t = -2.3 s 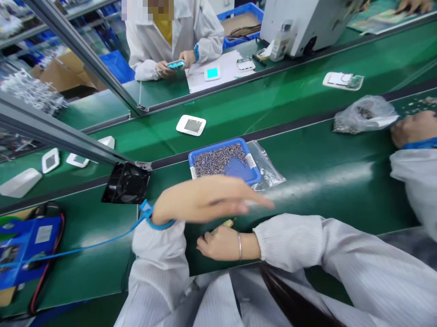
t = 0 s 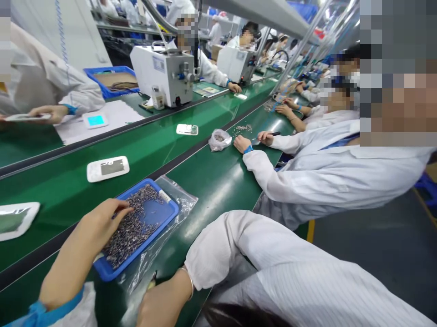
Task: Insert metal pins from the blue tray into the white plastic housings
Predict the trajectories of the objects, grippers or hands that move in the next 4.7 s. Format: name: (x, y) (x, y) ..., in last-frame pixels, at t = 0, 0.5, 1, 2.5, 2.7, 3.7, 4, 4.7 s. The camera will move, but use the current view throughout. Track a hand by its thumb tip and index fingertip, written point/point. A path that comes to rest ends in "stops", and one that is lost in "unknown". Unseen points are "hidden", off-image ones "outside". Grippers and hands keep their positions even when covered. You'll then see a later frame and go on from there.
left hand: (128, 206)/(129, 207) (126, 206)/(132, 200) (129, 206)/(131, 199) (128, 208)/(143, 193) (142, 208)/(144, 199) (141, 207)/(144, 205) (138, 207)/(146, 202) (148, 207)/(145, 203)

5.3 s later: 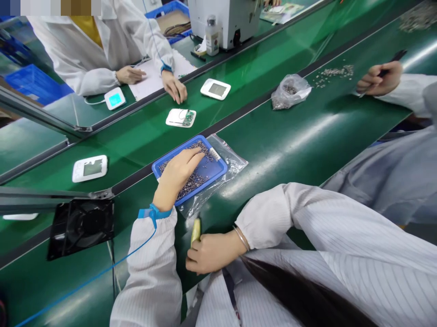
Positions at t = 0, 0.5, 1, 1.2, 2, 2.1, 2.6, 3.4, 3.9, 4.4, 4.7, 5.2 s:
yellow-handled screwdriver: (196, 234) (184, 232) (178, 232) (177, 233) (178, 238) (177, 238) (182, 242) (181, 234) (182, 236) (182, 236) (180, 228) (178, 222)
left hand: (193, 160)/(203, 154) (190, 164)/(203, 155) (189, 167)/(203, 157) (190, 166)/(205, 155) (190, 164)/(203, 155) (190, 165)/(202, 154) (184, 162)/(197, 151) (183, 162)/(197, 152) (185, 162)/(197, 153) (185, 162)/(199, 153) (185, 162)/(199, 153) (159, 145)/(160, 144)
right hand: (192, 271)/(192, 261) (190, 259)/(188, 258) (189, 244)/(188, 244) (190, 245)/(185, 246) (184, 250)/(177, 245) (183, 251)/(178, 246) (193, 254)/(181, 260) (191, 249)/(180, 251) (192, 253)/(183, 254) (194, 252)/(183, 250) (189, 252)/(175, 240) (190, 246)/(178, 235)

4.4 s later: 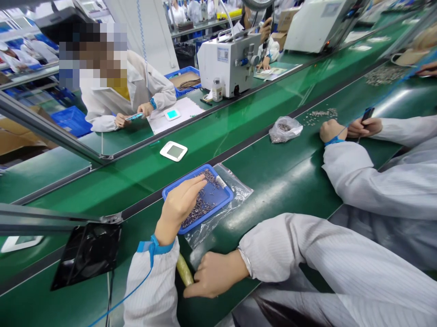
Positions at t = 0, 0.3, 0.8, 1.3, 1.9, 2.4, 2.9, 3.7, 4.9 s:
yellow-handled screwdriver: (185, 272) (183, 262) (181, 254) (185, 255) (182, 258) (194, 258) (201, 253) (217, 246) (210, 239)
left hand: (195, 190)/(207, 183) (194, 190)/(207, 182) (171, 173)/(172, 172) (170, 176)/(167, 176) (171, 177)/(163, 176) (164, 178)/(161, 176) (161, 179)/(158, 176) (163, 177)/(160, 177) (163, 175)/(161, 178)
right hand: (197, 293)/(185, 290) (192, 293)/(177, 277) (193, 284)/(181, 269) (196, 268)/(185, 272) (191, 271)/(185, 266) (202, 263)/(196, 270) (212, 269)/(208, 259) (217, 246)/(224, 245) (206, 246)/(204, 240)

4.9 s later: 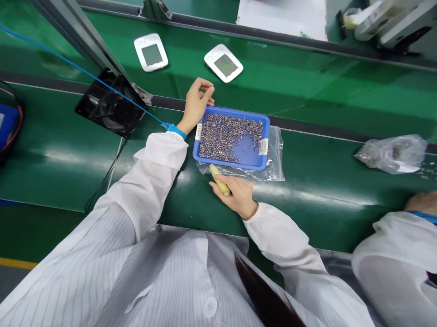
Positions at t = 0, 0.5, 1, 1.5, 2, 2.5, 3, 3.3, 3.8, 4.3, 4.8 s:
yellow-handled screwdriver: (220, 181) (217, 186) (217, 190) (216, 187) (219, 183) (216, 185) (212, 184) (210, 183) (208, 188) (203, 194) (201, 194)
right hand: (212, 183)/(214, 177) (206, 202)/(208, 187) (207, 199)/(209, 187) (209, 193)/(209, 186) (212, 190)/(211, 183) (211, 188)/(212, 180) (210, 187)/(206, 181) (210, 187)/(204, 182) (207, 193)/(200, 187) (204, 203)/(196, 197) (202, 205)/(194, 197)

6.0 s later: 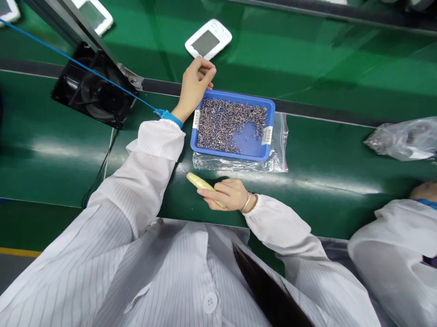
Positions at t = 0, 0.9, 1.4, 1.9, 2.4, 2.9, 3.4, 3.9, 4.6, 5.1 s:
yellow-handled screwdriver: (206, 189) (203, 183) (208, 184) (207, 189) (206, 185) (203, 181) stops
right hand: (205, 196)/(198, 189) (202, 190)/(196, 183) (206, 190)/(202, 184) (208, 194)/(198, 189) (205, 191)/(199, 184) (202, 189)/(196, 180) stops

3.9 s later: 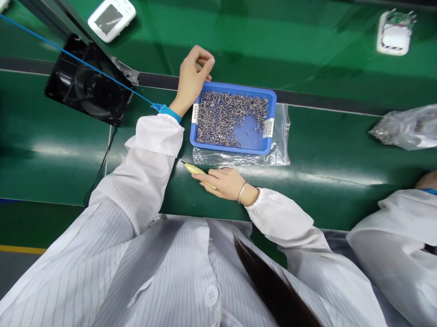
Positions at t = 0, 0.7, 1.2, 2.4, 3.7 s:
left hand: (219, 57)/(210, 61) (212, 60)/(210, 61) (212, 60)/(210, 60) (211, 62)/(204, 56) (210, 65)/(210, 58)

